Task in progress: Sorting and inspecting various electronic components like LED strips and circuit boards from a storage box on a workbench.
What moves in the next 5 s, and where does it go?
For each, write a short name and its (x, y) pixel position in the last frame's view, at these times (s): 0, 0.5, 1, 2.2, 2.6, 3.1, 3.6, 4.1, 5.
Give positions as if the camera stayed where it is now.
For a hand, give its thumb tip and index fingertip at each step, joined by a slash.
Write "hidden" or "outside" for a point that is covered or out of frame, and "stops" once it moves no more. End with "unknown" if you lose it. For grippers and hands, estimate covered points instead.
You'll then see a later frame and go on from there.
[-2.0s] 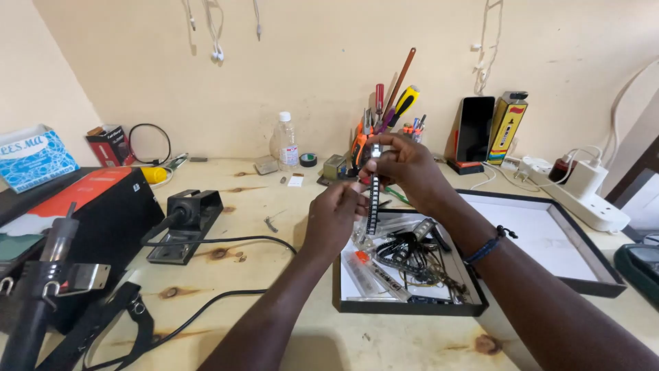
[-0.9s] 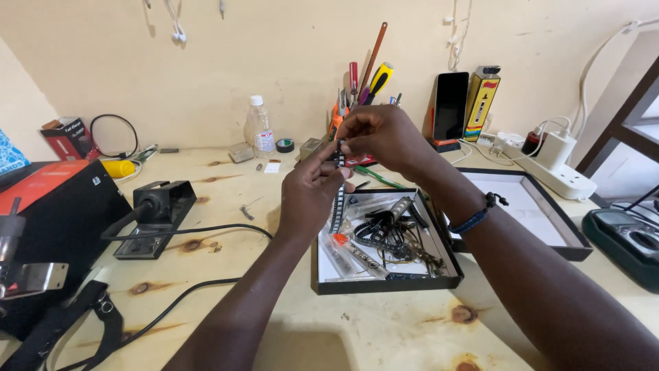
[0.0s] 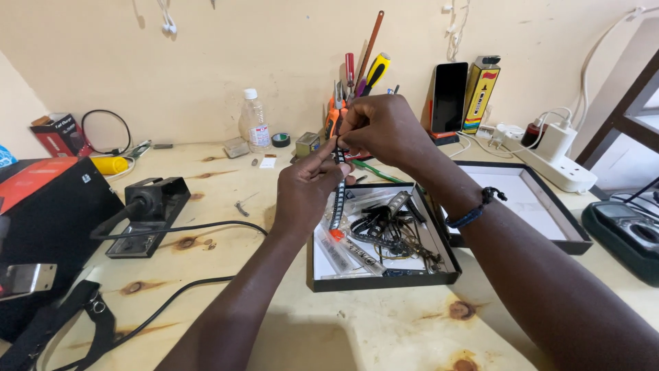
left hand: (343, 168)/(332, 136) (343, 168)/(331, 137) (342, 169)/(330, 139) (343, 169)/(332, 140) (345, 167)/(339, 140) (341, 163)/(340, 142) (344, 163)/(340, 144) (342, 165)/(335, 145) (345, 167)/(340, 148)

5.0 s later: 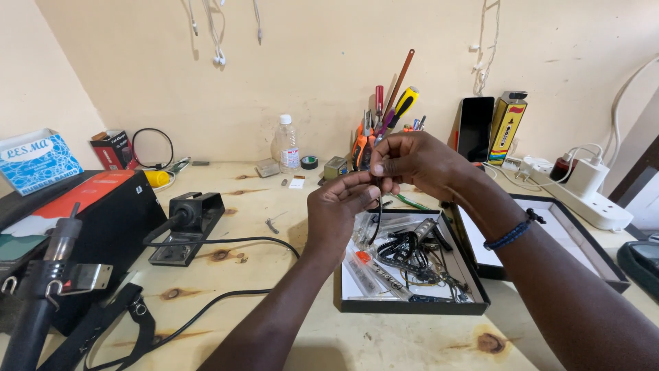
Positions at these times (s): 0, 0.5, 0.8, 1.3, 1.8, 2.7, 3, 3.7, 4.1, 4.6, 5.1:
black LED component tape strip: (380, 208) (379, 207) (363, 209) (351, 217) (357, 224) (351, 214) (345, 214) (353, 220) stops
left hand: (376, 191)/(371, 172) (366, 185)/(365, 171) (366, 184)/(364, 172) (352, 195)/(356, 186) (360, 197)/(364, 194) (354, 188)/(362, 185) (351, 186)/(352, 175) (358, 193)/(359, 182) stops
right hand: (373, 170)/(370, 166) (377, 182)/(371, 173) (382, 165)/(373, 155) (448, 131)/(444, 123) (444, 159)/(441, 155) (444, 147)/(444, 144) (385, 140)/(386, 134) (362, 177)/(356, 168) stops

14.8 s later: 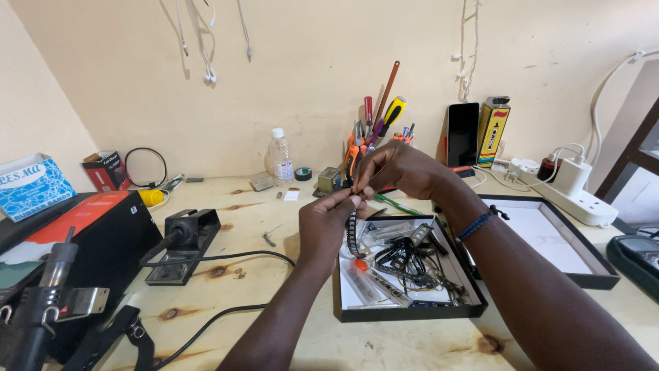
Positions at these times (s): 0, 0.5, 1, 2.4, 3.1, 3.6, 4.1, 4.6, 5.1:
left hand: (356, 199)/(356, 188) (354, 197)/(350, 187) (348, 197)/(352, 189) (346, 194)/(339, 181) (341, 189)/(341, 182) (346, 195)/(348, 188) (353, 198)/(352, 190) (349, 200)/(345, 188) (350, 204)/(343, 188)
right hand: (363, 193)/(357, 181) (365, 197)/(357, 183) (362, 196)/(355, 185) (344, 183)/(346, 191) (347, 188)/(346, 189) (439, 151)/(437, 149) (434, 163)/(428, 165) (374, 160)/(369, 155) (360, 198)/(357, 193)

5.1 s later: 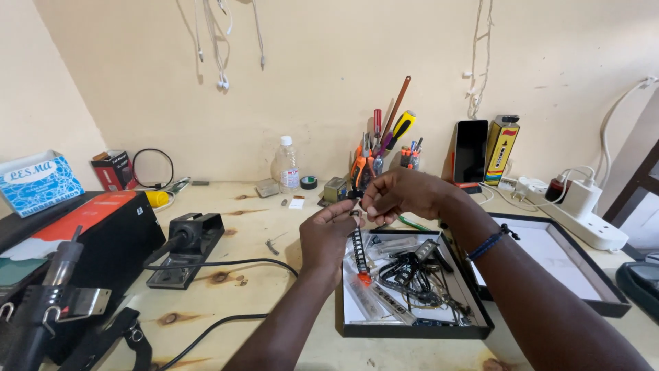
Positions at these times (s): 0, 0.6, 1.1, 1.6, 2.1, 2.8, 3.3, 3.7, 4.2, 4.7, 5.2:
black LED component tape strip: (358, 245) (357, 244) (362, 242) (356, 239) (357, 240) (358, 244) (359, 241) (362, 240) (350, 231) (340, 228) (338, 225)
left hand: (358, 220)/(351, 203) (354, 224)/(345, 205) (354, 219)/(347, 205) (353, 207)/(357, 207) (358, 213)/(359, 207) (347, 215)/(345, 206) (345, 212)/(344, 205) (351, 215)/(352, 210) (335, 203)/(336, 201) (326, 203)/(326, 200) (326, 203)/(328, 201)
right hand: (368, 214)/(365, 209) (354, 219)/(354, 215) (356, 216)/(355, 211) (360, 210)/(354, 208) (362, 208)/(355, 207) (360, 215)/(352, 209) (360, 212)/(350, 205) (357, 214)/(353, 206) (366, 240)/(360, 232) (369, 280)/(375, 274) (370, 277)/(374, 277)

